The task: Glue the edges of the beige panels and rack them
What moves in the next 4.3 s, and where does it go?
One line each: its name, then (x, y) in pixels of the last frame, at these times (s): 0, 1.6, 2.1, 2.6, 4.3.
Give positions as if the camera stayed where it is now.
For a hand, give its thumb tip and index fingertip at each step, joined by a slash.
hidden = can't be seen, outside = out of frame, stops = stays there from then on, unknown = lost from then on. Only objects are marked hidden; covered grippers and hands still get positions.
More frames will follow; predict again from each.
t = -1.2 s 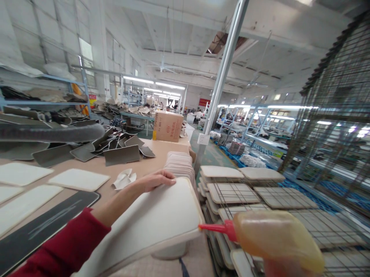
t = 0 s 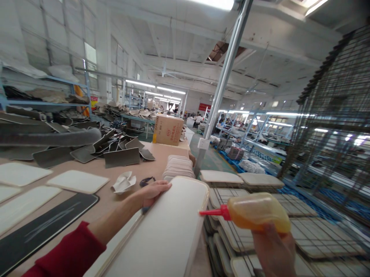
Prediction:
glue bottle with red nozzle: (256, 213) (251, 237) (251, 242) (253, 232) (255, 239)
long beige rounded panel: (165, 231) (158, 241) (157, 241) (160, 236) hidden
left hand: (175, 185)/(170, 188) (172, 181)/(172, 184) (168, 178)/(171, 180) (163, 176)/(166, 178) unknown
right hand: (260, 219)/(265, 209) (256, 251)/(265, 252) (257, 257)/(250, 229) (265, 238)/(249, 218) (271, 243)/(258, 236)

